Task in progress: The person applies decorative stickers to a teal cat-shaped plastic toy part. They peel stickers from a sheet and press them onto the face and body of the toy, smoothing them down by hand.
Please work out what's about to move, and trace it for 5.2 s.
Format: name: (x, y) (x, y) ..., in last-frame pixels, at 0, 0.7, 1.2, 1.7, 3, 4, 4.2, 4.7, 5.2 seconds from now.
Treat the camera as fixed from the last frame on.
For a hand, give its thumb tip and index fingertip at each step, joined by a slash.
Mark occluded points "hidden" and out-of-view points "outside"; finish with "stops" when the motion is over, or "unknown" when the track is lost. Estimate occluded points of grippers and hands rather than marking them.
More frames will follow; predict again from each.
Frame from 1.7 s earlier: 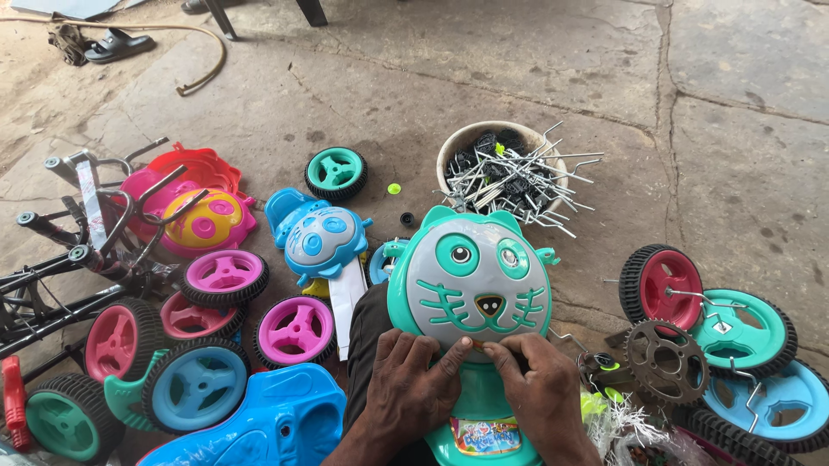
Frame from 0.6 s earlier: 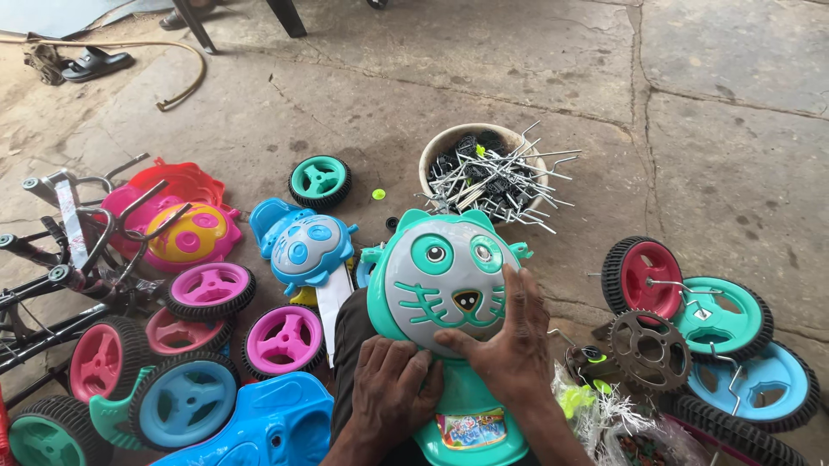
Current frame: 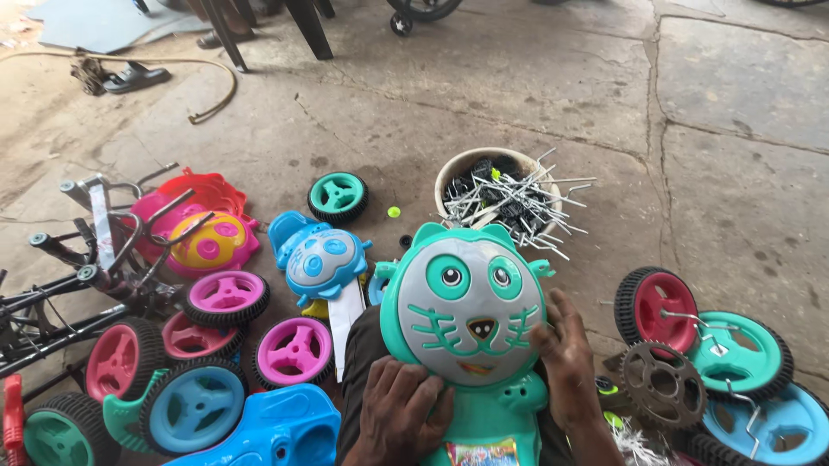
teal cat-shaped plastic toy part: (471, 343) (407, 254) (387, 285) (386, 283) (385, 289) (380, 282) (386, 282) (387, 281) (411, 244)
left hand: (447, 390)/(437, 382) (383, 228)/(331, 207) (387, 255)/(337, 245) (392, 278)/(344, 242) (377, 261)/(333, 254) (372, 247)/(326, 240) (368, 239)/(370, 251) (415, 286)/(411, 267) (419, 287)/(423, 266)
right hand: (532, 327)/(555, 290) (441, 266)/(479, 207) (401, 287)/(423, 253) (403, 282)/(418, 259) (396, 283)/(420, 269) (402, 276)/(419, 261) (408, 274)/(411, 268) (423, 280)/(413, 283) (462, 261)/(436, 253)

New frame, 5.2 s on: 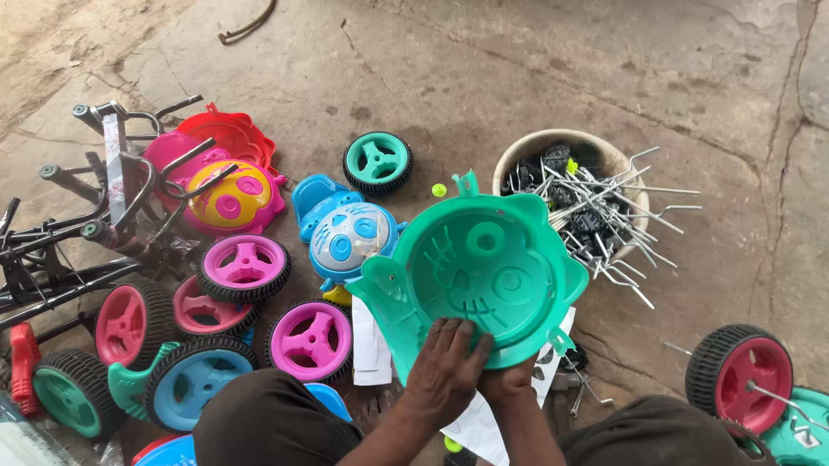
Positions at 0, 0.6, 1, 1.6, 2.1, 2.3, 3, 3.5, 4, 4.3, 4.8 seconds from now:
teal cat-shaped plastic toy part: (469, 285) (469, 286) (442, 266) (435, 319) (441, 331) (440, 329) (433, 334) (435, 331) (437, 327) (432, 329) (432, 344)
left hand: (475, 360)/(485, 332) (463, 366)/(481, 343) (460, 337)/(465, 307) (388, 335)/(423, 301) (396, 332)/(438, 305) (396, 333)/(438, 307) (403, 341)/(440, 313) (402, 330)/(435, 297) (398, 322)/(430, 292) (377, 323)/(421, 289) (384, 324)/(424, 292)
right hand: (528, 312)/(496, 292) (514, 321)/(487, 302) (482, 316)/(473, 293) (474, 329)/(478, 309) (467, 333)/(463, 311) (466, 334)/(468, 310) (452, 337)/(437, 313) (450, 324)/(453, 291) (448, 325)/(455, 292) (452, 334)/(468, 296) (466, 335)/(461, 306)

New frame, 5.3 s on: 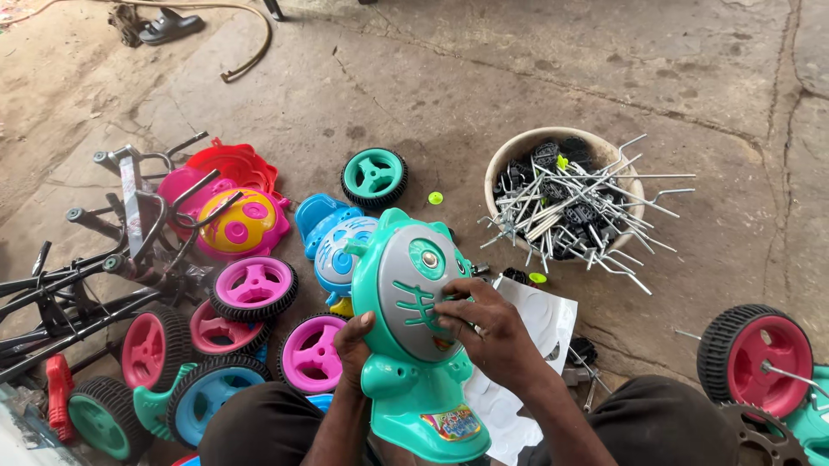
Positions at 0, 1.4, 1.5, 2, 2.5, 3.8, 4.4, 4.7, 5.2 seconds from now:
teal cat-shaped plastic toy part: (414, 330) (411, 330) (411, 328) (417, 325) (424, 312) (395, 338) stops
sticker sheet with white backing: (521, 360) (521, 360) (521, 360) (521, 360) (521, 360) (478, 278) (434, 279) (440, 304) (446, 290)
left hand: (367, 316)/(405, 290) (356, 320)/(400, 289) (357, 326)/(401, 291) (359, 303)/(394, 279) (391, 295)/(399, 285) (475, 338)/(463, 299) (399, 268)/(419, 259) (413, 275)/(439, 273) (429, 290)/(447, 286)
right hand: (443, 328)/(438, 309) (433, 324)/(421, 306) (439, 328)/(426, 312) (446, 307)/(444, 279) (476, 267)/(459, 285) (463, 289)/(457, 288) (493, 293)/(495, 267) (459, 314)/(461, 281) (458, 308)/(463, 284)

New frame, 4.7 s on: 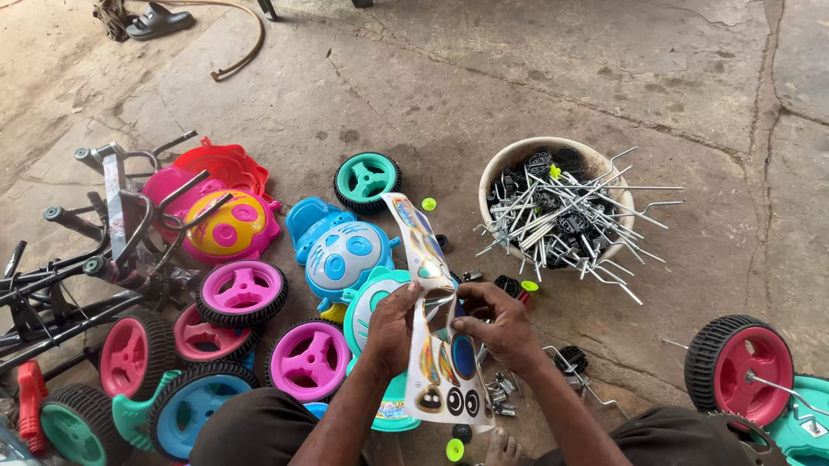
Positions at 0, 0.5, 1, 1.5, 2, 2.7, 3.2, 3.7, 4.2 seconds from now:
sticker sheet with white backing: (438, 315) (444, 300) (455, 346) (414, 268) (410, 283) (416, 282) (409, 291) (450, 313) (457, 301)
left hand: (411, 284)/(436, 282) (427, 300)/(445, 296) (438, 316)/(429, 312) (384, 276)/(381, 272) (444, 315)/(440, 293) (440, 322)/(435, 298) (438, 324)/(437, 309) (419, 321)/(423, 312) (461, 327)/(461, 323)
right hand: (456, 324)/(459, 291) (455, 318)/(461, 294) (465, 324)/(472, 291) (429, 390)/(457, 320) (472, 321)/(478, 290) (459, 330)/(466, 300) (455, 335)/(460, 317) (470, 326)/(484, 319) (460, 320)/(471, 302)

